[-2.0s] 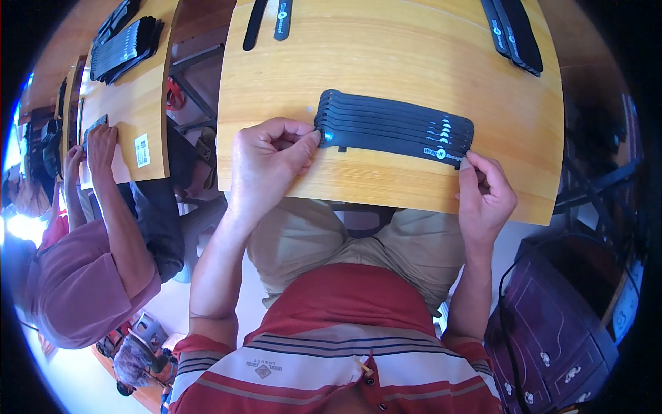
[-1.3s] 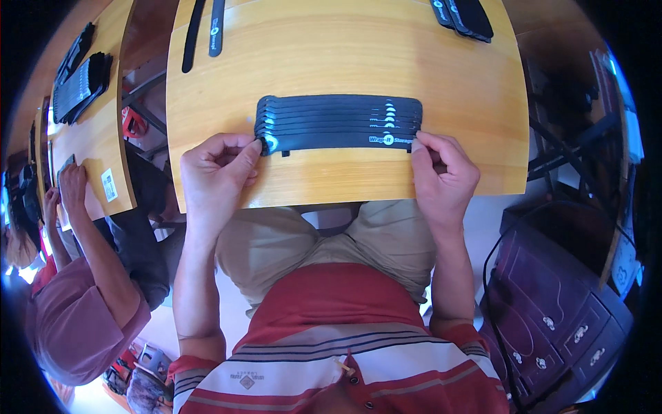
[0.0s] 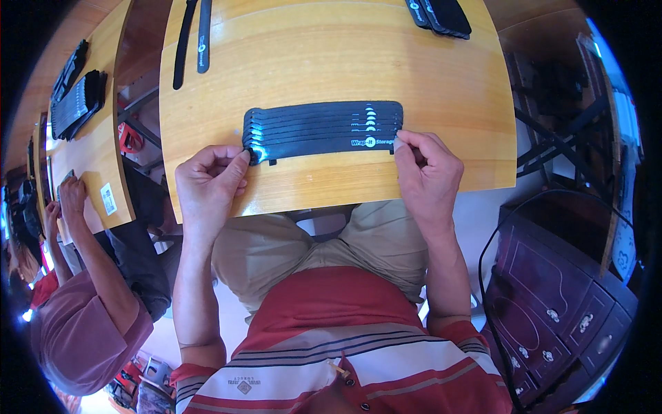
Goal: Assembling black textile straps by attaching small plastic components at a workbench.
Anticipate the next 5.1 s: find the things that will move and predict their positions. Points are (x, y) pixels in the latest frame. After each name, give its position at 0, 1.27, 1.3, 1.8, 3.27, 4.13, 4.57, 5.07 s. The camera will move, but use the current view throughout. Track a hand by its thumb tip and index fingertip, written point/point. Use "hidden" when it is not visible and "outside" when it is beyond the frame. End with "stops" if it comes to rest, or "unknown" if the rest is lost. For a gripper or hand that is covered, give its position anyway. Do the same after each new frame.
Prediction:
black strap with logo: (204, 34) (204, 34) (204, 34) (204, 34) (227, 219) (312, 201) (317, 163) (320, 148)
left hand: (246, 154)/(244, 153) (288, 182)/(266, 138) (287, 185)/(262, 137) (251, 176)/(233, 148) (176, 197)/(214, 176) (242, 204)/(246, 195) (243, 172)/(249, 162) (248, 157)/(250, 155)
right hand: (402, 142)/(402, 135) (339, 183)/(352, 140) (336, 187)/(352, 140) (274, 120)/(277, 102) (375, 240)/(382, 230) (384, 198)/(374, 188) (400, 159)/(394, 150) (405, 142)/(401, 132)

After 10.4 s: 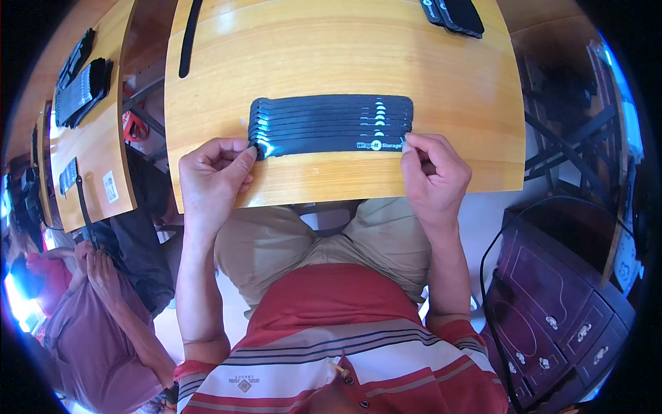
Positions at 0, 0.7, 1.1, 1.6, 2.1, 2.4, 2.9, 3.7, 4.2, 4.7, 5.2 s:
black strap with logo: (189, 36) (189, 36) (189, 36) (189, 36) (189, 36) (189, 36) (167, 58) (170, 160) (231, 327) (314, 246) (320, 177)
left hand: (253, 150)/(250, 148) (254, 147)/(251, 147) (250, 146)/(243, 147) (300, 177)/(298, 135) (253, 173)/(228, 126) (208, 75)/(178, 61) (195, 68)/(183, 66) (190, 170)/(198, 162) (262, 285)/(250, 246) (257, 231)/(266, 227) (252, 167)/(256, 161)
right hand: (410, 147)/(410, 139) (409, 146)/(407, 137) (407, 143)/(407, 135) (342, 168)/(354, 129) (370, 181)/(394, 137) (388, 179)/(400, 154) (383, 163)/(392, 142) (222, 201)/(208, 177) (265, 275)/(256, 279) (420, 199)/(417, 181) (420, 160)/(421, 147)

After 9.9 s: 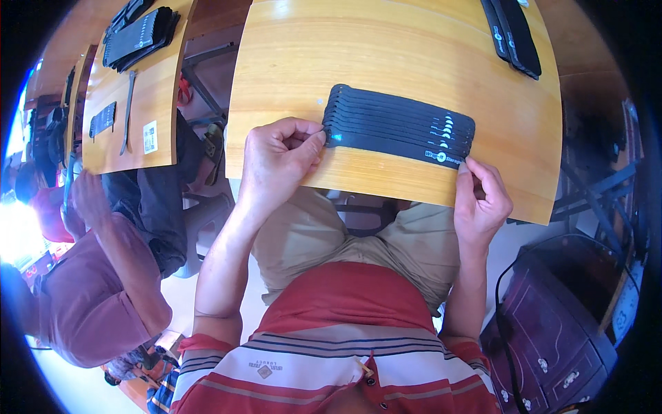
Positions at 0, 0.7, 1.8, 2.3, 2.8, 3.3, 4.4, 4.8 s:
sheet of overlapping black straps: (399, 122) (399, 122) (399, 122) (399, 122) (399, 122) (396, 120) (359, 123) (344, 180)
left hand: (323, 134)/(322, 134) (319, 133)/(318, 133) (313, 132)/(305, 132) (374, 189)/(371, 131) (341, 169)/(325, 117) (342, 155)/(333, 123) (352, 132)/(334, 86) (322, 156)/(317, 130)
right hand: (467, 170)/(469, 160) (464, 168)/(467, 160) (462, 165)/(463, 158) (382, 183)/(403, 138) (436, 166)/(460, 135) (416, 135)/(445, 105) (403, 161)/(402, 149) (365, 238)/(364, 239)

